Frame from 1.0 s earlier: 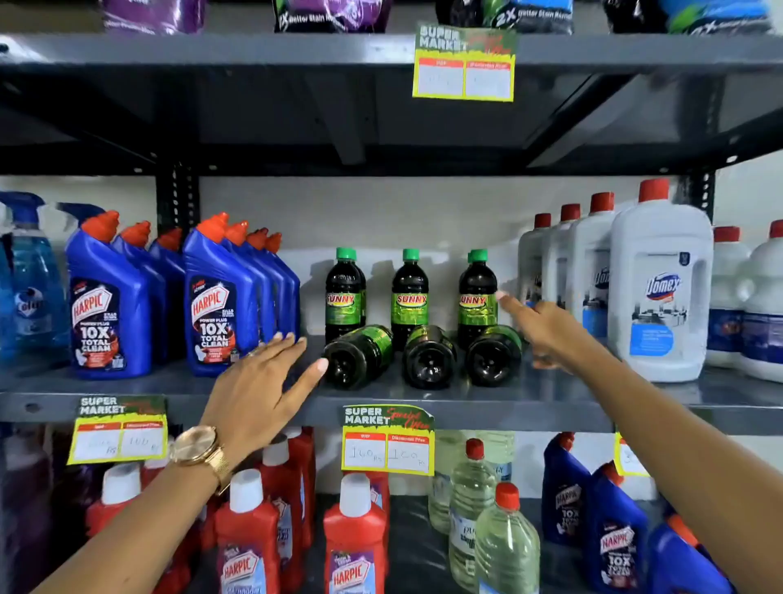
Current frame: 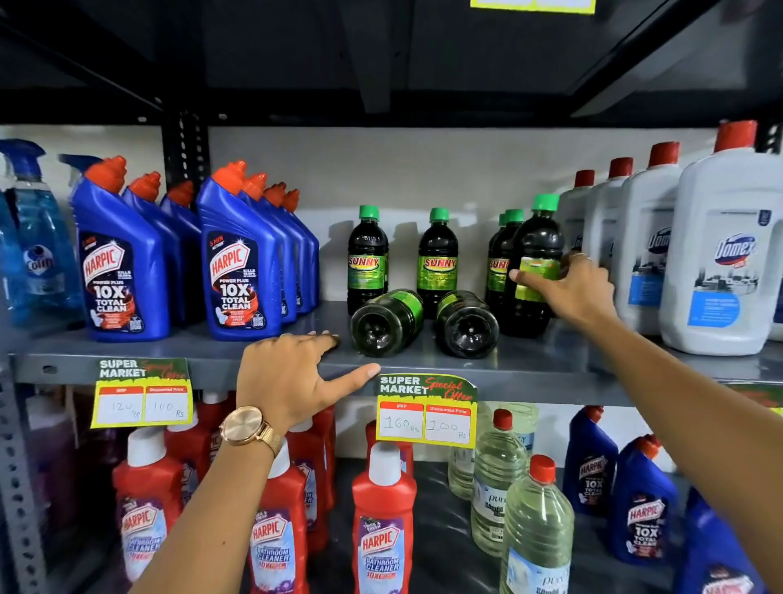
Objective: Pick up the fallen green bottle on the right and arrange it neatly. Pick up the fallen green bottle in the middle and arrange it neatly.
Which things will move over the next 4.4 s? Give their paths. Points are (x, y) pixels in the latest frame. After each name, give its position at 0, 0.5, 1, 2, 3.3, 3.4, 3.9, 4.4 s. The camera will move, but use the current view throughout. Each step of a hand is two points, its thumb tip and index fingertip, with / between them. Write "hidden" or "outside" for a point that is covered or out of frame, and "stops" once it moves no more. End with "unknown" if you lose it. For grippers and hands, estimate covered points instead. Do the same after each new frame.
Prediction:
dark green Sunny bottle: (465, 325) (465, 325) (465, 325) (466, 325) (454, 270) (452, 270) (442, 270) (442, 270)
left hand: (374, 364)/(336, 344) (373, 359)/(337, 344) (373, 359)/(336, 344) (375, 357)/(334, 353) (373, 359)/(328, 363) stops
right hand: (513, 269)/(553, 274) (508, 287)/(522, 287) (505, 296)/(531, 286) (437, 265)/(476, 320) (430, 280)/(457, 288) (439, 286)/(454, 291) (426, 295)/(457, 285) (416, 293)/(447, 301)

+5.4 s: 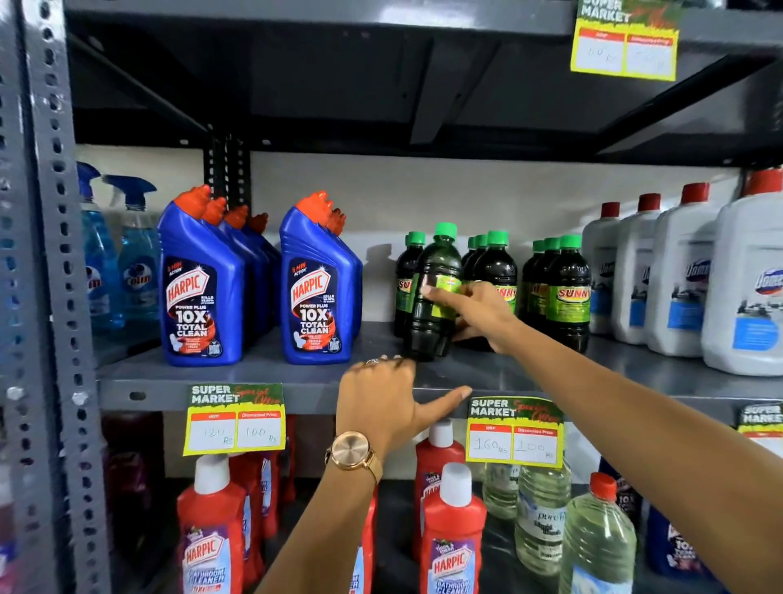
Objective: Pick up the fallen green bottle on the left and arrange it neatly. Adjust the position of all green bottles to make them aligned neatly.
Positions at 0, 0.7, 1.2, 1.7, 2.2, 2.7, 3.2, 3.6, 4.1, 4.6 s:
dark green Sunny bottle: (434, 294) (421, 294) (418, 292) (418, 292) (419, 290) (422, 290) stops
left hand: (470, 388)/(406, 392) (467, 386)/(407, 387) (466, 387)/(407, 387) (466, 389)/(406, 384) (451, 335)/(380, 293) (446, 337)/(400, 312) (446, 338)/(403, 322) (444, 344)/(402, 325) (446, 352)/(394, 305) (582, 373)/(553, 360)
right hand: (420, 291)/(443, 307) (408, 307)/(421, 301) (403, 313)/(426, 300) (395, 306)/(434, 295) (477, 323)/(497, 316) (467, 335)/(504, 321) (472, 335)/(506, 323) (470, 336)/(504, 323) (502, 272)/(531, 284) (548, 330)/(589, 315)

